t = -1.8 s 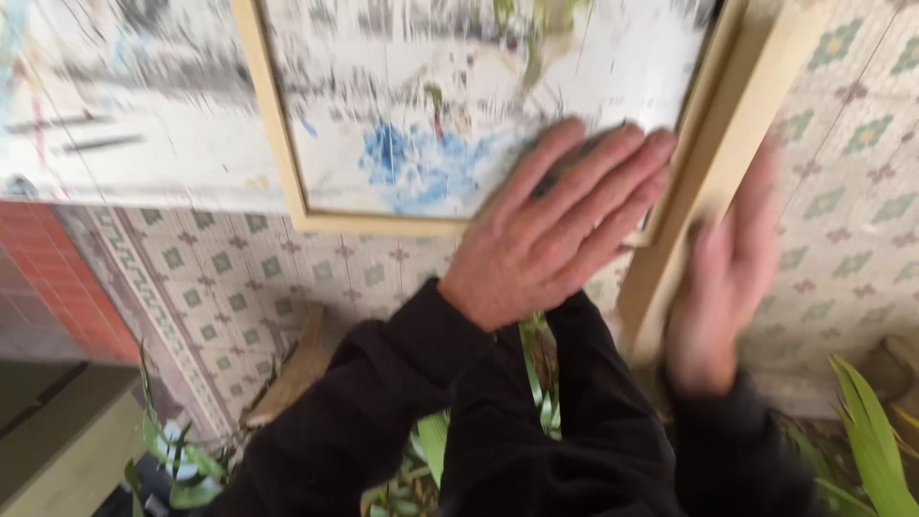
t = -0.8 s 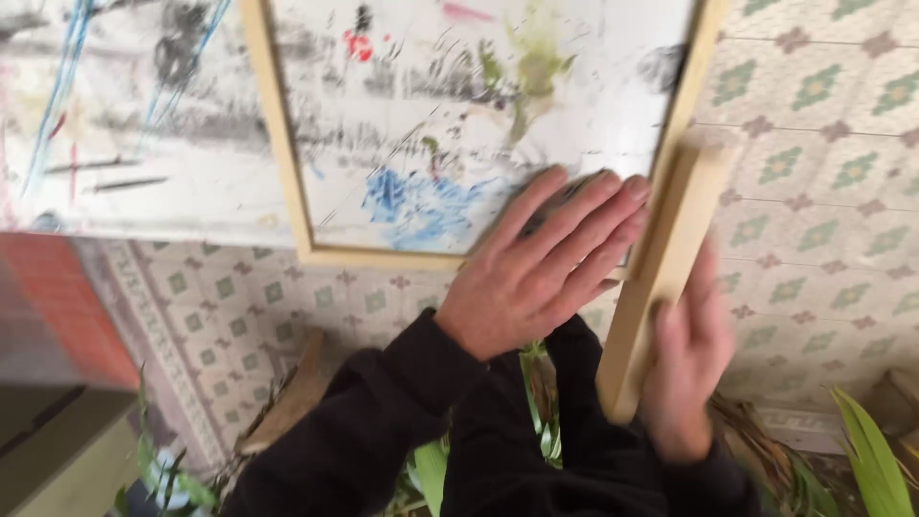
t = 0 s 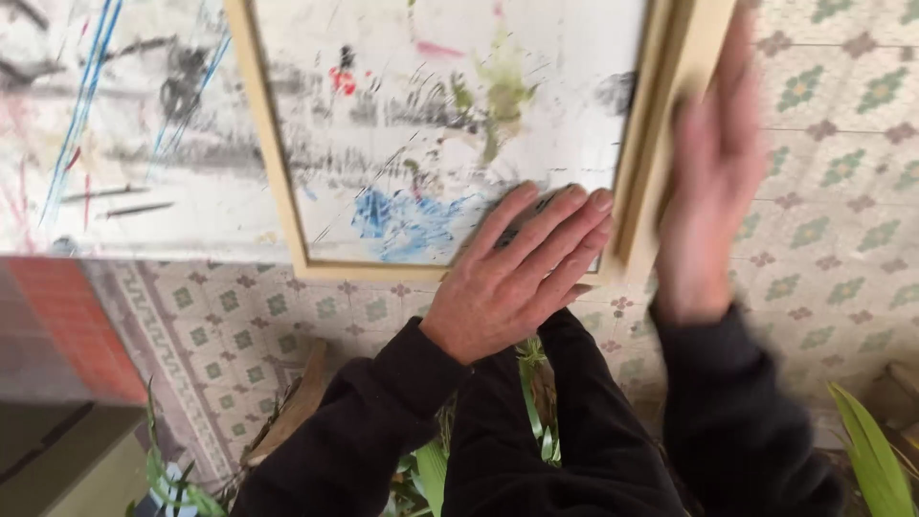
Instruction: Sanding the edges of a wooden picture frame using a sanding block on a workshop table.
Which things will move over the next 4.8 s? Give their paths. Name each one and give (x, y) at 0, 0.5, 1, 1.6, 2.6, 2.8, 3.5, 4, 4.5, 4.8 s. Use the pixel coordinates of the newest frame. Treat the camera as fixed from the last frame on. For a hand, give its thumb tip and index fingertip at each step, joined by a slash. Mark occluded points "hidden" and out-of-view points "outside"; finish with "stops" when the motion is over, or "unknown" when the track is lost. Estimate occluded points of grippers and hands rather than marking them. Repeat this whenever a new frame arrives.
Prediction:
rectangular wooden picture frame: (452, 122) (437, 123) (465, 96) (633, 87) (776, 84) (791, 91) (744, 112) (780, 110) stops
long sanding block: (682, 93) (636, 244) (633, 280) outside (679, 328) (653, 355) (665, 344) (667, 350) (666, 346) (667, 340)
left hand: (581, 282)/(605, 220) (577, 276)/(595, 215) (585, 276)/(601, 209) (589, 280)/(597, 216) (610, 281)/(627, 212) (613, 287)/(646, 221) (600, 278)/(632, 257) (602, 139)/(624, 14) (569, 287)/(597, 196) (551, 280)/(609, 264)
right hand: (681, 142)/(728, 72) (653, 225)/(692, 161) (638, 252)/(673, 178) (659, 83)/outside (683, 323)/(691, 296) (656, 347)/(664, 321) (667, 338)/(681, 306) stops

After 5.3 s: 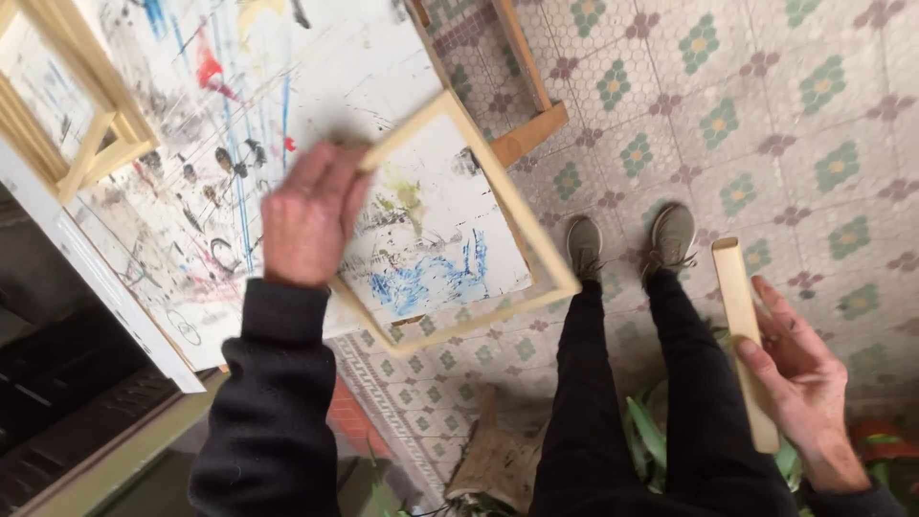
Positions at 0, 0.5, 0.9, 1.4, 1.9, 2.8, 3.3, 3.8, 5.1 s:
rectangular wooden picture frame: (438, 227) (393, 218) (371, 195) (367, 177) (387, 189) (408, 195) (410, 201) (416, 197) (413, 194)
long sanding block: (745, 345) (666, 342) (575, 360) (583, 347) (623, 306) (575, 245) (557, 282) (565, 235) (543, 165)
left hand: (364, 170)/(357, 156) (340, 234)/(331, 225) (339, 219)/(329, 214) (478, 292)/(464, 261) (498, 305)/(504, 280) (556, 292)/(528, 230) (559, 283)/(515, 224) (556, 282)/(517, 225) (551, 285)/(520, 223)
right hand: (743, 343)/(766, 286) (684, 345)/(668, 272) (593, 371)/(562, 309) (613, 372)/(578, 306) (636, 316)/(639, 258) (580, 251)/(598, 196) (545, 284)/(580, 220) (556, 262)/(592, 201) (539, 210)/(575, 140)

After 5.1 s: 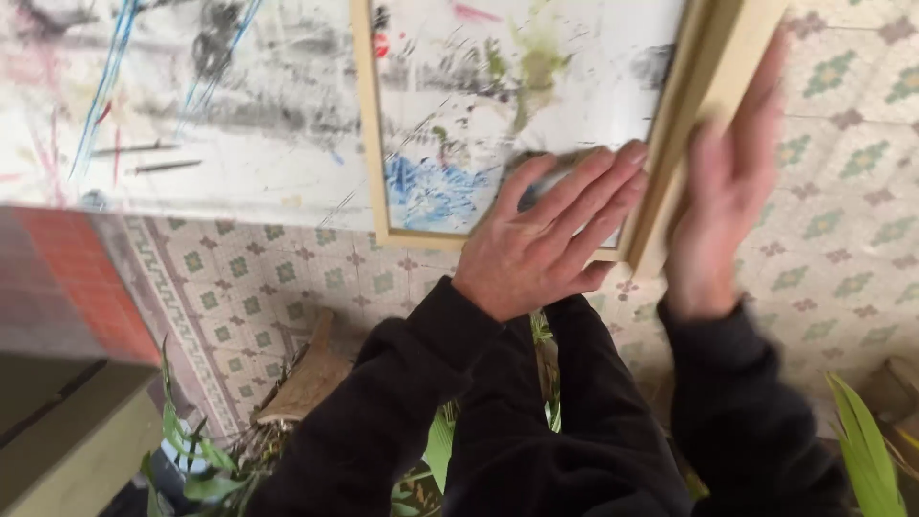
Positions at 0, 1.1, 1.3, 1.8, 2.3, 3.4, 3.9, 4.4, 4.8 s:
rectangular wooden picture frame: (520, 72) (531, 40) (525, 38) (538, 47) (554, 41) (548, 16) (513, 47) (526, 57) (529, 75)
long sanding block: (701, 108) (688, 103) (698, 155) (690, 250) (672, 236) (686, 69) (677, 211) (677, 219) (704, 145)
left hand: (622, 256)/(634, 172) (633, 256)/(636, 174) (639, 253)/(636, 174) (623, 249)/(628, 172) (630, 256)/(628, 171) (634, 239)/(638, 159) (640, 252)/(642, 160) (652, 255)/(656, 159) (643, 246)/(655, 164)
right hand: (689, 165)/(741, 90) (686, 163)/(728, 87) (695, 192)/(732, 111) (668, 249)/(722, 174) (660, 226)/(691, 155) (679, 105)/(715, 19) (677, 208)/(718, 133) (689, 195)/(730, 128) (721, 117)/(765, 50)

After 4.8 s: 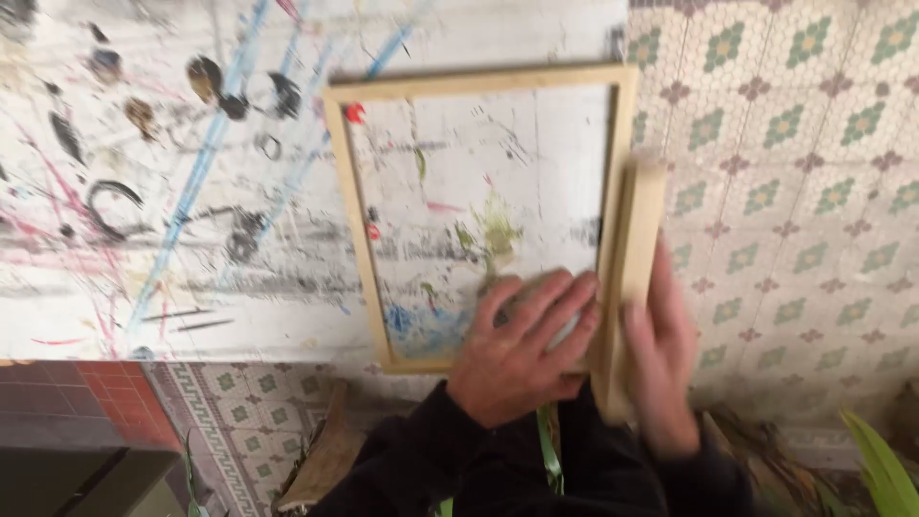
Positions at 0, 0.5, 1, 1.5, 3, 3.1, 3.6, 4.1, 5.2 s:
rectangular wooden picture frame: (485, 227) (493, 228) (469, 221) (470, 224) (500, 233) (505, 224) (498, 227) (490, 219) (492, 217)
long sanding block: (629, 290) (639, 274) (635, 183) (644, 35) (651, 241) (661, 186) (671, 81) (659, 113) (630, 353)
right hand: (636, 276)/(671, 210) (643, 251)/(675, 185) (645, 207)/(670, 132) (639, 115)/(672, 29) (651, 232)/(689, 159) (655, 203)/(700, 128) (671, 112)/(724, 28) (654, 159)/(701, 90) (634, 357)/(661, 300)

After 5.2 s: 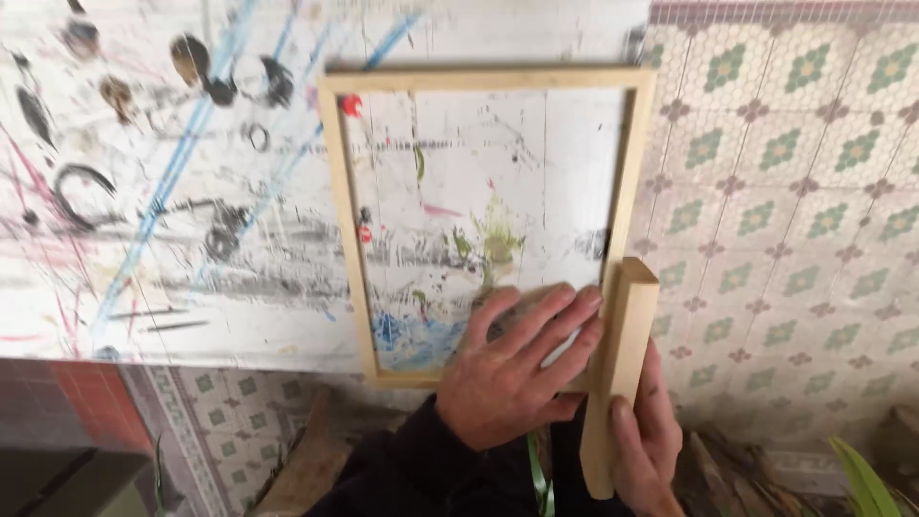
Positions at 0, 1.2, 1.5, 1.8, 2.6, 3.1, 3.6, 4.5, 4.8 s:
rectangular wooden picture frame: (485, 233) (482, 232) (480, 235) (487, 247) (477, 257) (483, 258) (476, 236) (472, 238) (464, 238)
long sanding block: (620, 376) (642, 200) (651, 191) (650, 280) (615, 364) (621, 359) (606, 368) (627, 305) (593, 403)
left hand: (590, 392)/(592, 320) (582, 405)/(588, 322) (577, 403)/(588, 320) (578, 397)/(589, 317) (577, 409)/(590, 321) (582, 402)/(587, 319) (581, 386)/(582, 313) (582, 386)/(583, 309) (576, 391)/(579, 311)
right hand: (624, 380)/(652, 322) (628, 251)/(669, 187) (637, 223)/(693, 155) (642, 271)/(693, 198) (603, 345)/(638, 292) (624, 347)/(664, 272) (599, 359)/(630, 312) (622, 329)/(667, 263) (596, 382)/(642, 328)

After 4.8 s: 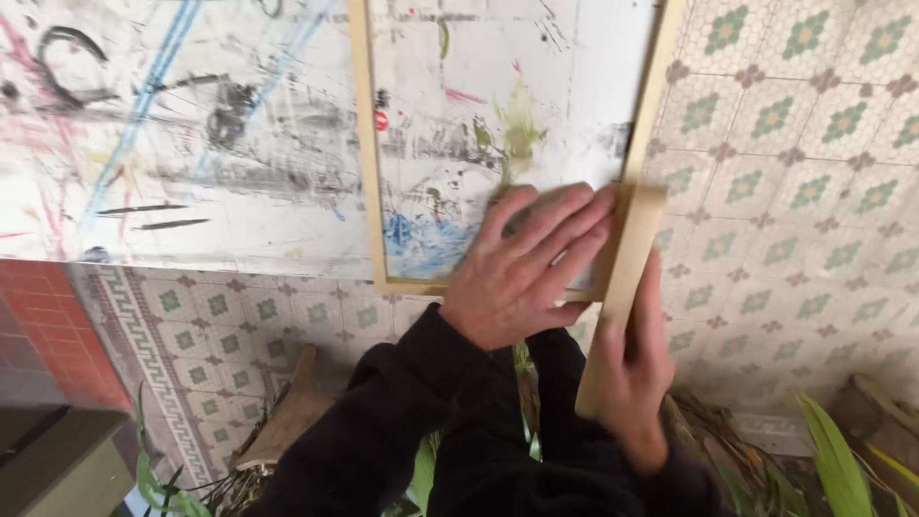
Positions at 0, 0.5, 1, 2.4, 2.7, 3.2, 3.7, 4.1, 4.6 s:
rectangular wooden picture frame: (505, 118) (512, 128) (514, 130) (610, 125) (610, 125) (573, 106) (555, 123) (524, 120) (505, 131)
long sanding block: (620, 299) (611, 312) hidden (664, 361) (668, 352) (659, 338) (598, 272) (590, 262) (597, 227)
left hand: (597, 302)/(610, 210) (596, 304)/(602, 227) (585, 316)/(611, 217) outside (597, 309)/(645, 196) (560, 312)/(594, 301) (560, 294)/(587, 275) (556, 283)/(583, 249) (552, 273)/(571, 250)
right hand: (625, 277)/(673, 222) (596, 320)/(625, 278) unknown

